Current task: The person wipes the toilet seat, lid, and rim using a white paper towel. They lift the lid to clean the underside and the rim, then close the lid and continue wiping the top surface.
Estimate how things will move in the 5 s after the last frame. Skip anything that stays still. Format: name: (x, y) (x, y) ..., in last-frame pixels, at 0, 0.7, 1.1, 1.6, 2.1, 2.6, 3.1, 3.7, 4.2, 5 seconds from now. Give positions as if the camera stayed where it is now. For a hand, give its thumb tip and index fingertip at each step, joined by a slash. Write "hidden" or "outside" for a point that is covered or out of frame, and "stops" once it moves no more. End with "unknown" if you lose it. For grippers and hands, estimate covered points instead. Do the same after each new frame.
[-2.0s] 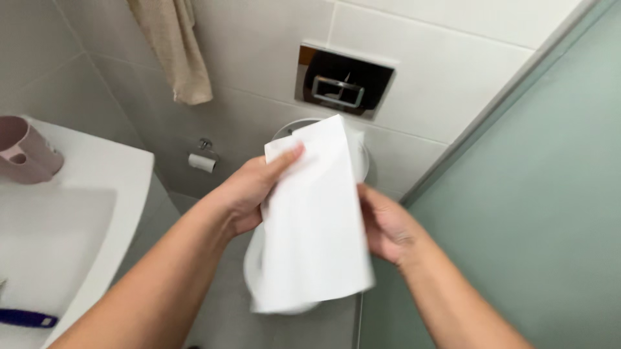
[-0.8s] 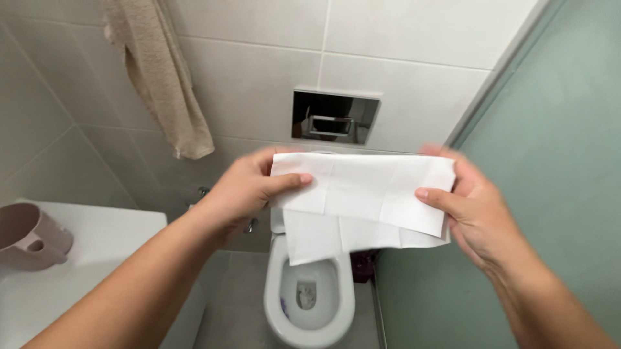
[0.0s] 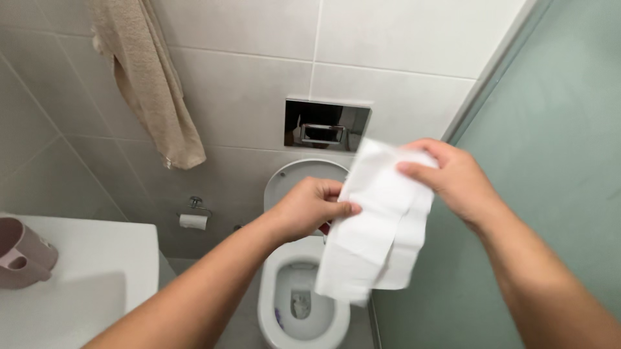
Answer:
white paper towel: (376, 221) (390, 228) (365, 233) (357, 222) (363, 238) (352, 295) (320, 243) (322, 273) (338, 233) (340, 224)
left hand: (358, 206)/(358, 207) (355, 211)/(363, 212) (327, 178)/(342, 202) (336, 208)/(343, 207) (346, 226)/(350, 223) (347, 286)/(337, 277) (318, 276)/(310, 272) (313, 272)/(307, 268) (325, 274)/(312, 267) (321, 258)/(316, 243)
right hand: (402, 167)/(398, 157) (400, 199)/(388, 200) (412, 216)/(401, 222) (389, 210)/(379, 205) (406, 230)/(380, 211) (350, 283)/(347, 287) (330, 246)/(322, 239) (321, 292)/(313, 279) (337, 247)/(336, 235) (344, 235)/(334, 228)

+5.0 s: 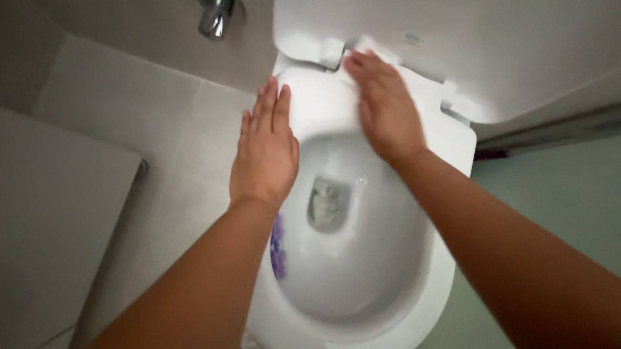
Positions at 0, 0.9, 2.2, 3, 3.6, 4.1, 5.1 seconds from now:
white paper towel: (369, 54) (438, 101) (280, 80) (274, 135) (290, 90) (270, 223) (363, 285)
left hand: (286, 129)/(282, 84) (289, 128)/(283, 85) (283, 131)/(271, 81) (267, 156)/(272, 149) (285, 104)/(288, 89) (265, 245)/(264, 223) (356, 313)/(362, 296)
right hand: (366, 89)/(347, 60) (439, 113)/(434, 99) (289, 107)/(277, 97) (282, 158)/(273, 148) (295, 102)/(289, 94) (287, 231)/(276, 226) (379, 291)/(371, 287)

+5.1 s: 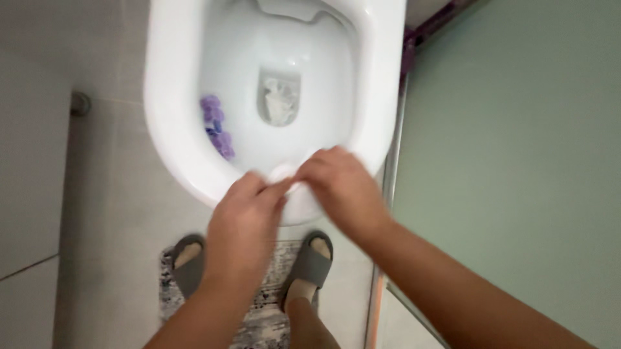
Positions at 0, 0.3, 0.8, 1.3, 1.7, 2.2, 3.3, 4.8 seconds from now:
white paper towel: (289, 176) (342, 144) (251, 185) (337, 163) (384, 15) (373, 122) outside outside
left hand: (283, 205)/(288, 187) (328, 157)/(326, 160) (250, 228)/(255, 194) (336, 175)/(335, 168) (381, 19)/(373, 19) (363, 138)/(376, 120) outside outside
right hand: (308, 181)/(299, 179) (346, 150)/(338, 138) (261, 225)/(255, 204) (349, 177)/(345, 167) (396, 9)/outside (386, 121)/(383, 117) outside outside

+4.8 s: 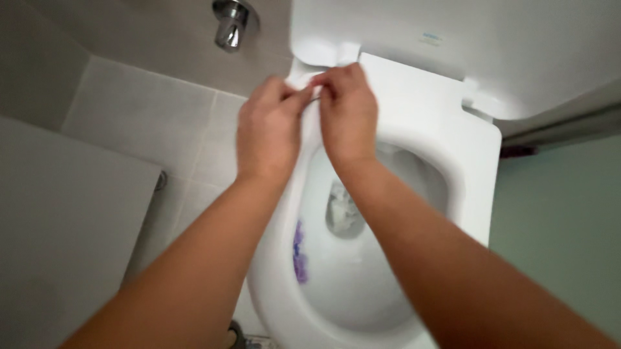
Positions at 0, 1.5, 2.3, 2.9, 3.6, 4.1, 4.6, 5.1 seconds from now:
white paper towel: (310, 85) (416, 314) (311, 153) (291, 165) (284, 149) (341, 79) (310, 129) (338, 122)
left hand: (308, 98)/(301, 103) (412, 329)/(409, 320) (297, 209)/(284, 157) (312, 186)/(268, 156) (301, 179)/(274, 155) (293, 183)/(276, 156) stops
right hand: (327, 87)/(319, 80) (426, 310)/(423, 309) (309, 156)/(313, 144) (300, 169)/(302, 162) (295, 159)/(296, 154) (348, 76)/(354, 73) (319, 137)/(323, 131) (341, 120)/(347, 120)

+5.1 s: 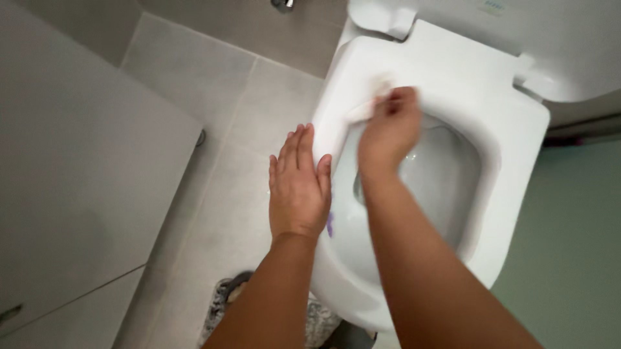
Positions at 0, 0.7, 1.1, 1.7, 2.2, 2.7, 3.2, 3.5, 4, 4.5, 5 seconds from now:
white paper towel: (376, 97) (347, 258) (467, 290) (521, 80) (408, 17) (376, 17) (438, 65) outside outside hidden hidden
left hand: (327, 153)/(309, 126) (348, 252)/(347, 232) (467, 297)/(460, 291) (492, 103)/(513, 70) (392, 106)/(392, 55) (391, 101)/(387, 62) (437, 71)/(425, 60) outside unknown
right hand: (378, 96)/(385, 95) (352, 251)/(352, 243) (465, 295)/(461, 288) (522, 85)/(527, 82) (418, 22)/(425, 21) (390, 18)/(395, 18) (445, 59)/(429, 59) (620, 43)/(591, 38) outside unknown

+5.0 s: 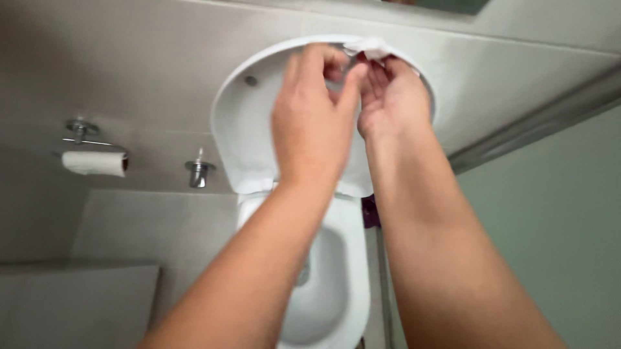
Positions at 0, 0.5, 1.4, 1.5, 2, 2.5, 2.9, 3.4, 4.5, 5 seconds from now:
white paper towel: (374, 50) (406, 68) (355, 44) (384, 54) (336, 79) (280, 80) (241, 81) (242, 76) (374, 85) (324, 94)
left hand: (358, 68)/(337, 65) (417, 70)/(396, 74) (352, 44)/(351, 45) (387, 58)/(385, 61) (322, 86)/(325, 93) (260, 92)/(263, 95) (271, 68)/(275, 74) (245, 64)/(259, 71) (379, 85)/(373, 98) (315, 95)/(314, 100)
right hand: (393, 58)/(380, 53) (418, 73)/(401, 73) (379, 55)/(373, 61) (403, 70)/(399, 78) (362, 70)/(354, 81) (295, 77)/(293, 90) (331, 83)/(319, 86) (266, 58)/(262, 70) (399, 97)/(391, 100) (351, 100)/(343, 101)

